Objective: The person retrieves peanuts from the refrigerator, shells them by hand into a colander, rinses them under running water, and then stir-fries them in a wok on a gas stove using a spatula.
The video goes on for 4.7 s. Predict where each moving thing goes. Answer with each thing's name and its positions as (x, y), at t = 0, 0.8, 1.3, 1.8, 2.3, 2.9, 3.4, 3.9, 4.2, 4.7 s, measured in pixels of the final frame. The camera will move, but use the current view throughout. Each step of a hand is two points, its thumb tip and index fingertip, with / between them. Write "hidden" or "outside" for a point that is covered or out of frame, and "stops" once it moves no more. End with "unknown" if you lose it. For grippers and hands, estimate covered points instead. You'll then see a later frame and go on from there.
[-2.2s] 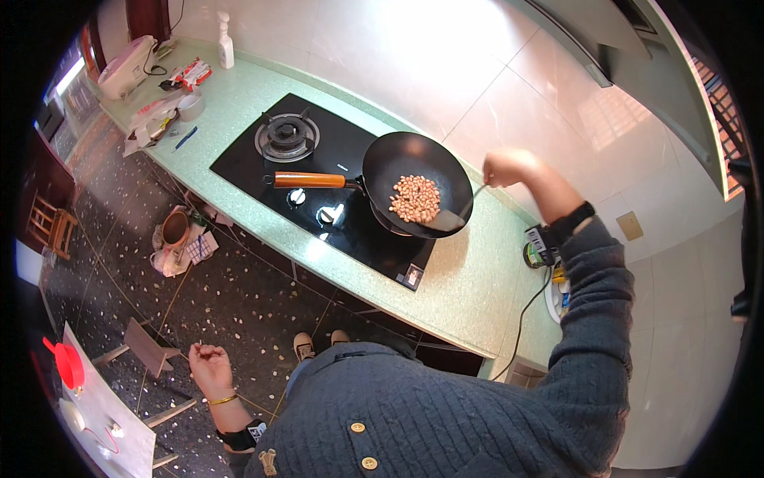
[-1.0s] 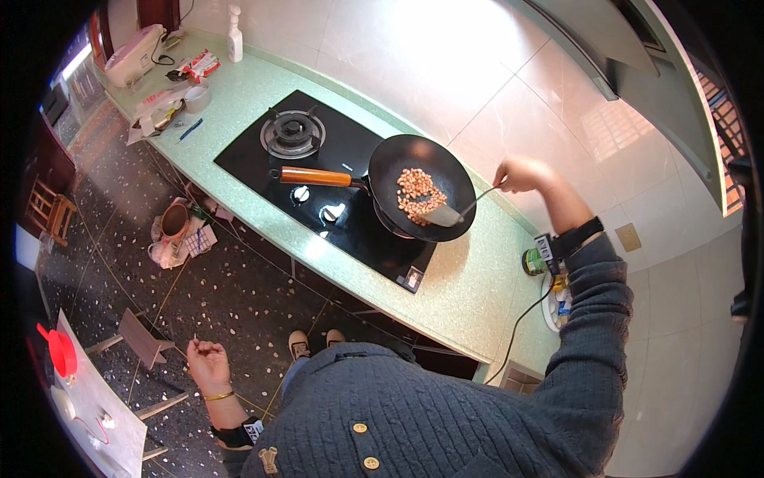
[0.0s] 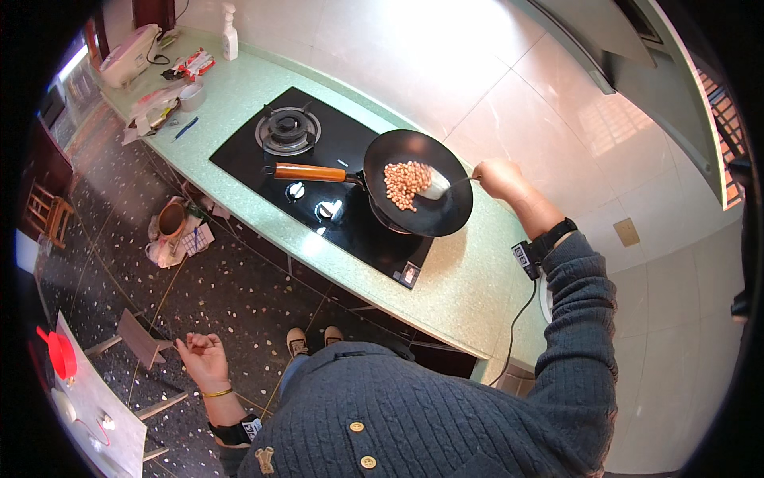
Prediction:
metal spatula: (445, 186) (427, 161) (447, 214) (444, 199) (454, 199) (426, 175) (440, 191) (447, 220) (419, 179) (442, 200)
right hand: (486, 180)/(477, 179) (475, 164)/(470, 162) (488, 182)/(482, 184) (491, 185)/(483, 181) (498, 179)/(490, 175) (471, 177)/(463, 173) (477, 170)/(474, 169) (497, 185)/(491, 184) (465, 184)/(458, 180) (483, 169)/(476, 168)

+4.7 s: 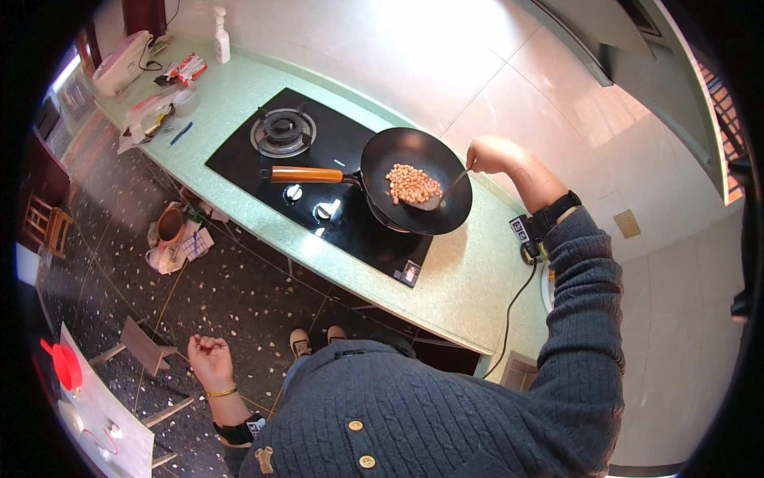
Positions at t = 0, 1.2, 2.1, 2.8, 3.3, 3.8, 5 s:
metal spatula: (441, 197) (436, 185) (443, 197) (435, 194) (444, 183) (428, 165) (430, 206)
pile of shelled peanuts: (412, 184) (400, 181) (406, 189) (400, 179) (396, 180) (407, 173) (397, 190)
right hand: (480, 166)/(474, 164) (479, 171)/(471, 169) (487, 175)/(480, 170) (481, 179)/(476, 176) (487, 172)/(482, 170) (478, 175)/(477, 183) (477, 233)/(475, 230)

